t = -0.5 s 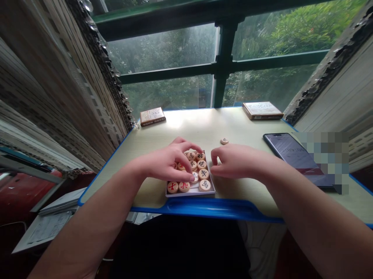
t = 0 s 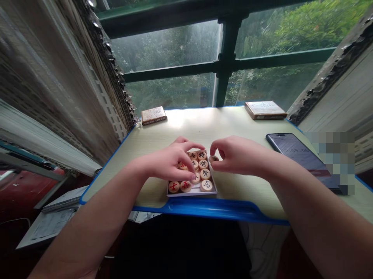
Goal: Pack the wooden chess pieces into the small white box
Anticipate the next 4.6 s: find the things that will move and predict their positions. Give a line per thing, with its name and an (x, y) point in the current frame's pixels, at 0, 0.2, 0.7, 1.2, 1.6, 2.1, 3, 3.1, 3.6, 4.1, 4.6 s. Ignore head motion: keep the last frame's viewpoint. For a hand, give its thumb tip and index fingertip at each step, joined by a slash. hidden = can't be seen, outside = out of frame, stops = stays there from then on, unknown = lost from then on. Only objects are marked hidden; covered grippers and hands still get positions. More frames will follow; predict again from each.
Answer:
round wooden chess piece: (214, 159) (210, 154) (203, 156) (200, 162) (194, 169) (194, 173) (194, 174) (195, 175) stops
left hand: (195, 179)/(194, 179) (194, 177)/(194, 178) (194, 177)/(194, 179) (192, 173)/(192, 172) (186, 163)/(190, 164) (188, 157)/(189, 160) (184, 147)/(186, 149) (183, 145)/(186, 147) (182, 144)/(184, 146) stops
right hand: (214, 163)/(212, 158) (209, 157)/(206, 151) (204, 161)/(204, 158) (201, 172)/(204, 169) (196, 175)/(198, 166) (198, 179)/(188, 175) (201, 178)/(195, 178) (200, 178)/(195, 177) (195, 182)/(199, 178) (196, 173)/(199, 174) (194, 180)/(203, 178)

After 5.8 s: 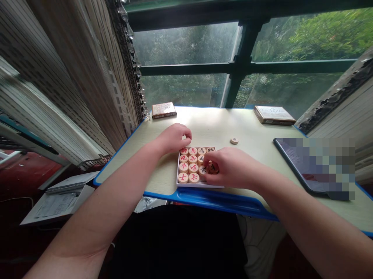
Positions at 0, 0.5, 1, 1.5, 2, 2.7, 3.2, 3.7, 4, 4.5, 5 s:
round wooden chess piece: (234, 140) (234, 140) (234, 140) hidden hidden (225, 142) (203, 165) (203, 171) (203, 174) (203, 175) (204, 177)
left hand: (188, 139)/(190, 142) (188, 140)/(190, 142) (187, 139)/(189, 142) (186, 138)/(188, 140) (189, 136)/(191, 138) (196, 130)/(191, 135) (195, 133)/(190, 137) (197, 135)/(192, 139) (197, 135)/(192, 139) (196, 136)/(191, 141) (194, 134)/(190, 139)
right hand: (204, 175)/(211, 171) (207, 173)/(208, 167) (207, 170)/(207, 166) (210, 158)/(209, 157) (213, 149)/(211, 148) (227, 145)/(221, 141) (202, 171)/(198, 164) (202, 174)/(197, 170) (205, 176)/(198, 177) (206, 176)/(201, 178) (204, 171)/(201, 174)

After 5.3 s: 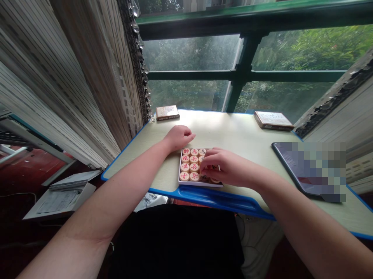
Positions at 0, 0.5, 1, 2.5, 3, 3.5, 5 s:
left hand: (195, 135)/(191, 140) (194, 134)/(189, 140) (193, 133)/(188, 139) (187, 140)/(182, 150) stops
right hand: (206, 171)/(202, 175) (204, 170)/(202, 177) (204, 176)/(202, 179) (205, 186)/(204, 177) (204, 188)/(204, 181) (203, 188)/(202, 179) (201, 186)/(201, 174)

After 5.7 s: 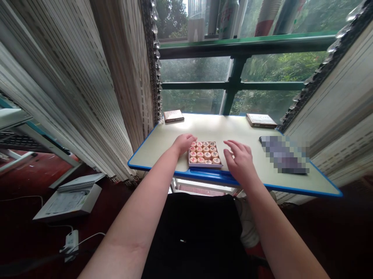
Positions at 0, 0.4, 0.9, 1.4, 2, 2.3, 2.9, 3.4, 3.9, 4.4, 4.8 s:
round wooden chess piece: hidden (228, 153) (221, 153) (215, 154) (209, 159) stops
right hand: (221, 152)/(218, 145) (230, 152)/(223, 149) (220, 155)/(220, 149) (215, 158)/(215, 154) (212, 163)/(207, 159) (212, 162)/(211, 162) (211, 163)/(208, 163) (210, 165)/(208, 163) (209, 166)/(207, 163) (211, 164)/(209, 158) (214, 161)/(214, 158)

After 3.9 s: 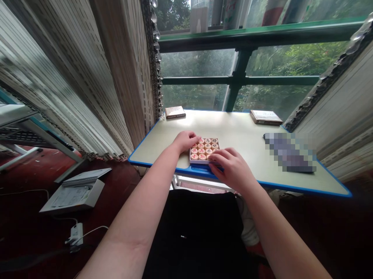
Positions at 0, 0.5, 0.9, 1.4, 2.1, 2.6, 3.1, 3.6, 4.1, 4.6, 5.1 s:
right hand: (211, 164)/(208, 160) (213, 162)/(210, 155) (215, 158)/(216, 156) (215, 159)/(216, 161) (217, 160)/(214, 160) (214, 158)/(214, 154) (212, 159)/(214, 156) (209, 159)/(212, 146) (209, 158)/(211, 149) stops

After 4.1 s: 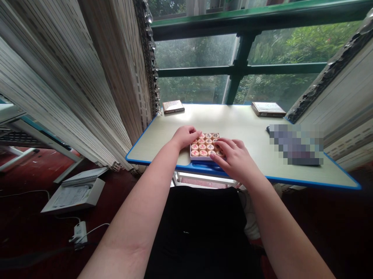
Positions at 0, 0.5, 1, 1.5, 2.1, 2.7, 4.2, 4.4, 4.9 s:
left hand: (202, 132)/(197, 137) (202, 132)/(196, 137) (202, 129)/(196, 137) (199, 123)/(195, 136) (201, 126)/(195, 136) (203, 130)/(196, 137) stops
right hand: (211, 154)/(213, 144) (213, 154)/(214, 147) (213, 155)/(214, 147) (213, 155)/(213, 146) (213, 153)/(213, 141) (211, 154)/(213, 143) (218, 143)/(215, 137) (221, 135)/(215, 134) (218, 138)/(213, 137)

